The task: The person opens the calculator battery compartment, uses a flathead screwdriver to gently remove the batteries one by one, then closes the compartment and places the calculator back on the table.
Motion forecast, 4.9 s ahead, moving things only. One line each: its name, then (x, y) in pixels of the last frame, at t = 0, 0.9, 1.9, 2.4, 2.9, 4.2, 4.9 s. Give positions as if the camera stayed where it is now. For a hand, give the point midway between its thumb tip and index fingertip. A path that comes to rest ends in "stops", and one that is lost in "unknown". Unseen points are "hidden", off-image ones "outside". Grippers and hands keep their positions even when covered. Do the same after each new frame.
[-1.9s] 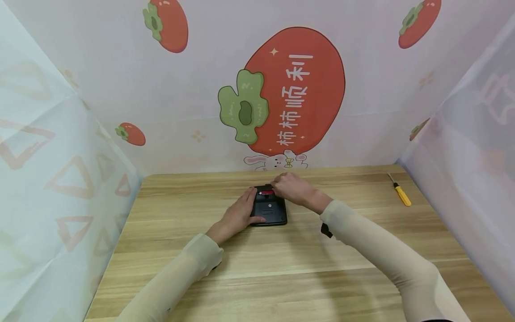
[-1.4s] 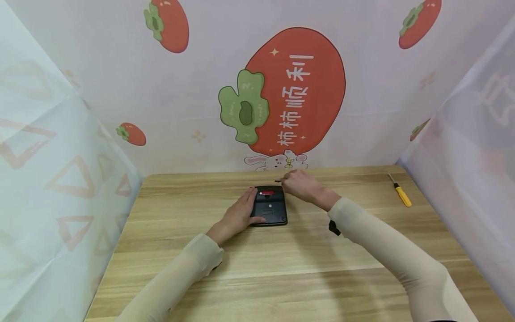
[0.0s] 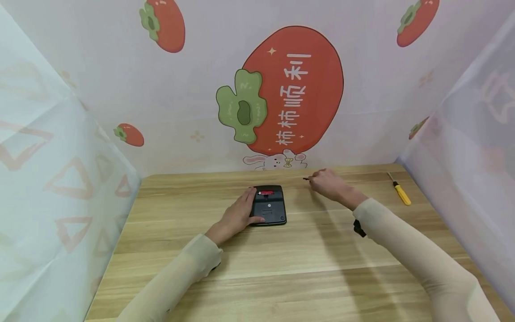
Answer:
black battery cover: (307, 179) (326, 175) (353, 169) (362, 168) (366, 171) (364, 180) (364, 181)
right hand: (309, 185) (329, 183) (356, 179) (363, 176) (366, 178) (363, 184) (363, 184)

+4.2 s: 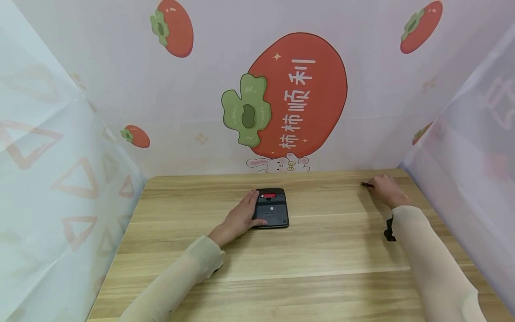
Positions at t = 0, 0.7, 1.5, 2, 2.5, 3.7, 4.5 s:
right hand: (366, 189) (366, 189) (363, 187) (365, 184) (370, 179) (393, 185) (405, 191)

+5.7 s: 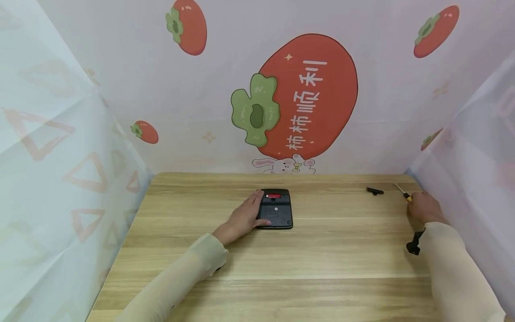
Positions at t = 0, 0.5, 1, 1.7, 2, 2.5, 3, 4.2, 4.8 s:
yellow-handled screwdriver: (408, 198) (410, 196) (413, 194) (412, 195) (413, 193) (410, 190) (406, 188) (396, 182) (388, 181)

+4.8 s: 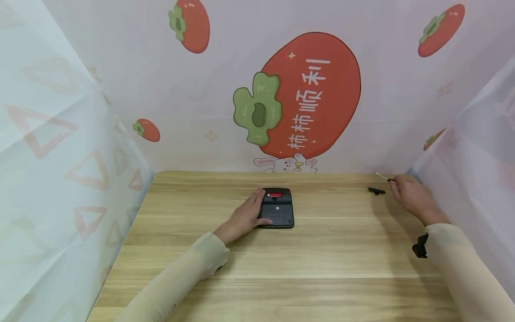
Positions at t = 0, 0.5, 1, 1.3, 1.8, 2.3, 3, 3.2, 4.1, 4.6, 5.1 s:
yellow-handled screwdriver: (390, 181) (386, 179) (382, 178) (377, 177) (365, 179) (355, 181) (344, 185) (341, 186) (327, 188) (324, 188) (318, 188)
right hand: (391, 185) (387, 183) (384, 181) (379, 181) (365, 183) (356, 185) (347, 189) (345, 191) (330, 192) (326, 193) (321, 194)

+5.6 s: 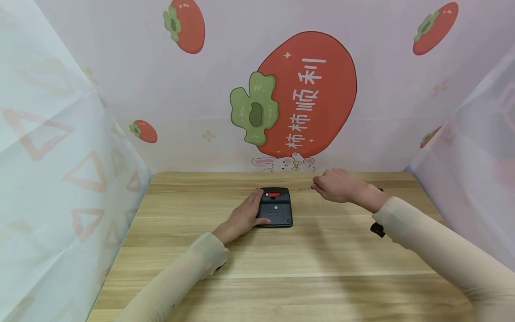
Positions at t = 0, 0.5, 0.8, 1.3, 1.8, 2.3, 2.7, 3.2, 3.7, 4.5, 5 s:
yellow-handled screwdriver: (312, 187) (307, 187) (304, 186) (298, 187) (293, 187) (288, 188) (285, 190) hidden hidden (284, 190) (289, 189)
right hand: (314, 192) (309, 190) (306, 189) (302, 188) (297, 187) (293, 187) (291, 187) (286, 191) (280, 189) (289, 188) (293, 189)

